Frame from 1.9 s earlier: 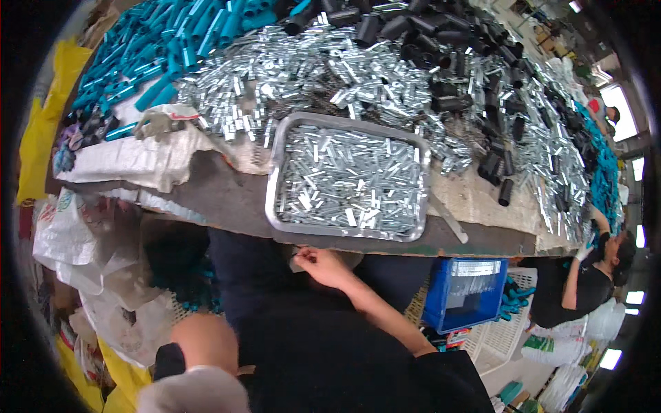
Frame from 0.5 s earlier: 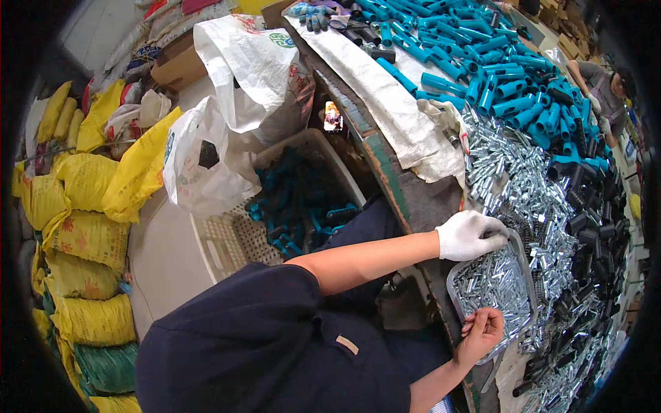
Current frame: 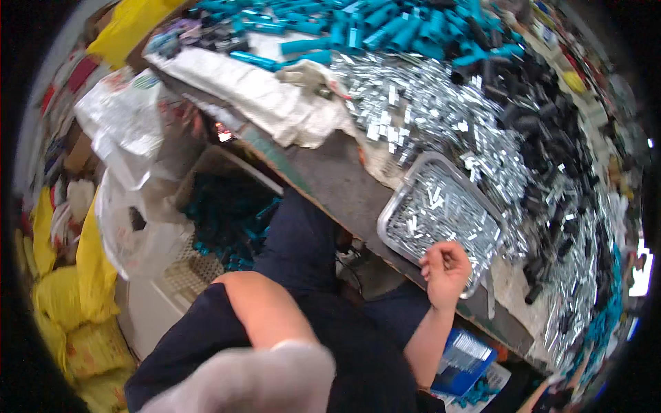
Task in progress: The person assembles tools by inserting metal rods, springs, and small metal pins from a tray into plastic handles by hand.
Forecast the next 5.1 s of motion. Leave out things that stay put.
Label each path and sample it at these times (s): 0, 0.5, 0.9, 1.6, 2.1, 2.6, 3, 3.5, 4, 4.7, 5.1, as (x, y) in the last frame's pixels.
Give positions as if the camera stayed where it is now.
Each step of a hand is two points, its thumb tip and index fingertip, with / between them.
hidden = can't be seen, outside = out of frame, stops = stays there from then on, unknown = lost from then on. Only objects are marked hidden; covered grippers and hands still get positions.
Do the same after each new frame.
teal plastic tube housing: (405, 34) (405, 34) (405, 34) (405, 34) (405, 34) (405, 34) (433, 101) (412, 138) (411, 124) (406, 121) (427, 125)
stepped metal rod: hidden hidden hidden hidden hidden hidden hidden hidden hidden (580, 208) (577, 239)
right hand: (431, 249)/(432, 251) (428, 251)/(429, 253) (439, 246)/(439, 250) (442, 245)/(441, 250) (472, 212)/(483, 192) (391, 64)/(396, 42) (448, 117)/(460, 126) (449, 246)/(466, 230) (546, 219)/(545, 219) (572, 212)/(566, 210) (572, 233)/(567, 237)

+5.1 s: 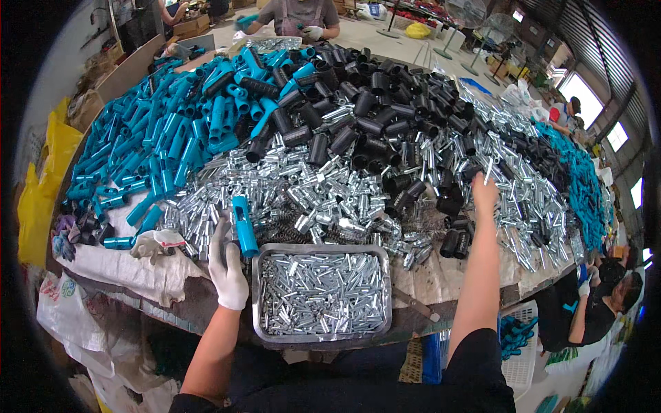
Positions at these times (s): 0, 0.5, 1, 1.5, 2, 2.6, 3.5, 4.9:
stepped metal rod: (487, 172) (463, 175) (421, 181) (386, 306) (359, 341) (306, 321) (316, 324) (316, 284)
left hand: (230, 246)/(222, 221) (233, 246)/(229, 225) (234, 248)/(221, 227) (327, 353)/(316, 339) (350, 362)/(339, 349) (317, 340)/(321, 327) (308, 336)/(307, 321) (317, 300)/(314, 304)
right hand: (478, 173)/(476, 180) (462, 169)/(461, 157) (439, 177)/(444, 167) (403, 294)/(383, 298) (386, 330)/(371, 323) (332, 347)/(312, 340) (380, 321)/(377, 305) (444, 339)/(447, 339)

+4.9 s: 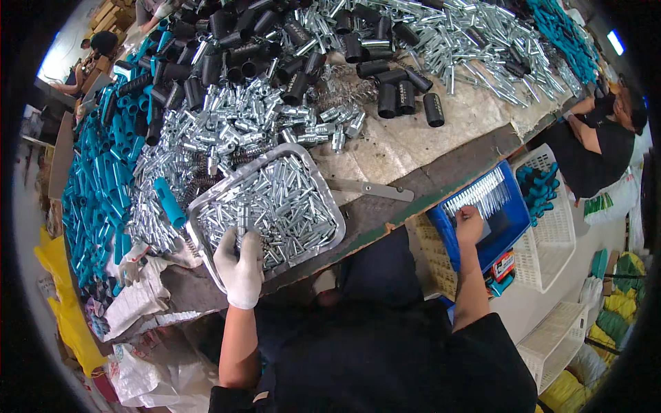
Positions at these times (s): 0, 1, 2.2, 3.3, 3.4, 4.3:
stepped metal rod: (244, 219) (289, 247) (264, 266) (258, 257) (260, 256) (269, 248)
thin metal shaft: hidden (321, 230) (307, 219) (289, 211) (289, 211) (280, 227)
left hand: (252, 234)/(254, 240) (303, 272)/(299, 258) (260, 279)/(264, 264) (258, 273)/(257, 258) (260, 273)/(259, 259) (258, 270)/(269, 259)
right hand: (459, 213)/(462, 213) (337, 223)/(324, 214) (340, 191)/(333, 187) (315, 180)/(310, 182) (313, 183)/(306, 183) (289, 214)/(278, 214)

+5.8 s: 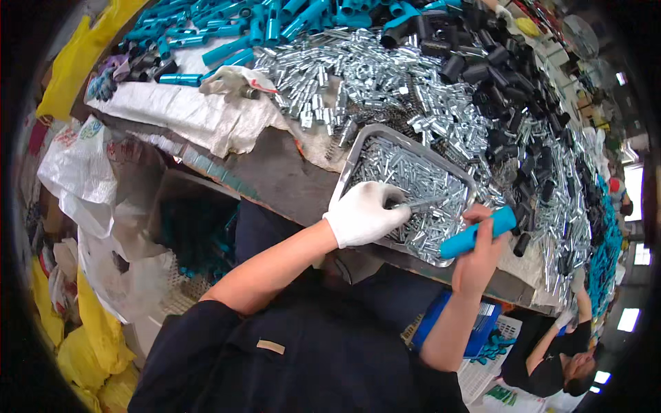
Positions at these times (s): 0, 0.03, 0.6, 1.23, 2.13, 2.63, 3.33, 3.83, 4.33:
teal plastic tube housing: (477, 232) (473, 237) (464, 253) (423, 250) (391, 201) (402, 207) (464, 217) (453, 222) (440, 221)
stepped metal rod: (413, 203) (413, 204) (421, 248) hidden hidden hidden hidden (431, 276) (419, 273)
left hand: (406, 211)/(397, 209) (407, 212)/(398, 211) (411, 256)/(400, 257) (402, 236)/(396, 234) (379, 214)/(375, 199) (391, 222)/(385, 201) (433, 222)/(429, 208) (412, 198)/(410, 196) (430, 212)/(434, 204)
right hand: (490, 216)/(481, 200) (490, 221)/(478, 208) (483, 243)/(481, 239) (448, 242)/(434, 241) (419, 214)/(421, 214) (401, 216)/(412, 216) (473, 224)/(461, 205) (466, 221)/(451, 201) (456, 222)/(439, 215)

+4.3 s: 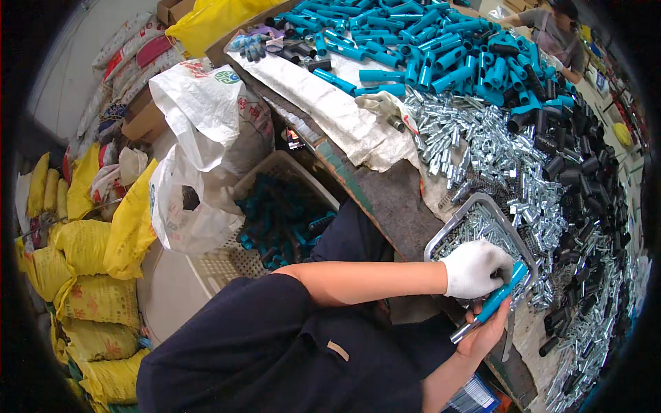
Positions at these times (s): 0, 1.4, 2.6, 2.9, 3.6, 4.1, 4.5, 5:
teal plastic tube housing: (501, 292) (506, 304) (511, 319) (529, 320) (543, 361) (529, 332) (470, 310) (471, 293)
stepped metal rod: (463, 331) (468, 342) (465, 366) (485, 343) (515, 358) (477, 356) hidden hidden
black plastic sleeve: (548, 347) (548, 347) (548, 347) (548, 347) (548, 347) (520, 306) (501, 296) (470, 279)
left hand: (498, 281)/(503, 276) (482, 273)/(481, 268) (518, 322)/(522, 304) (506, 328)/(496, 310) (497, 329)/(486, 335) (505, 292)/(516, 278) (489, 272)/(487, 267) (487, 247)/(483, 237)
right hand: (511, 299)/(500, 289) (516, 308)/(505, 289) (514, 321)/(508, 300) (532, 332)/(522, 306) (548, 364)/(544, 353) (534, 344)/(527, 327) (484, 313)/(466, 305) (464, 278)/(466, 264)

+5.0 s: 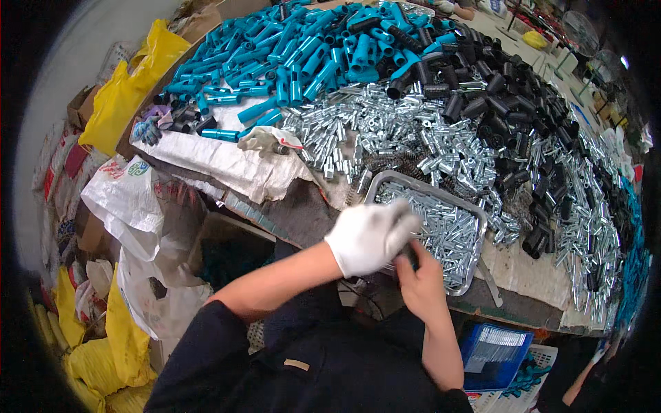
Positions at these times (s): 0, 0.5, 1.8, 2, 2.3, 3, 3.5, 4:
teal plastic tube housing: (416, 268) (410, 253) (409, 250) (410, 248) (415, 258) (409, 284) (417, 283) (452, 279)
stepped metal rod: hidden hidden hidden hidden hidden (420, 331) (412, 338) (433, 327)
black plastic sleeve: (407, 256) (410, 242) (410, 241) (410, 240) (417, 249) (407, 267) (418, 269) (456, 263)
teal and black pistol-grip handle: (406, 65) (406, 65) (409, 116) (373, 153) (375, 155) (394, 203) (425, 187) (436, 233)
left hand: (404, 221)/(398, 213) (376, 190)/(381, 183) (392, 121)/(394, 106) (351, 141)/(360, 134) (343, 138)/(355, 140) (404, 205)/(394, 186) (435, 209)/(432, 188) (433, 179)/(455, 184)
right hand: (398, 258)/(399, 243) (413, 246)/(402, 250) (412, 248)/(402, 247) (412, 246)/(402, 244) (416, 256)/(406, 254) (413, 268)/(394, 269) (442, 265)/(388, 276) (486, 253)/(436, 255)

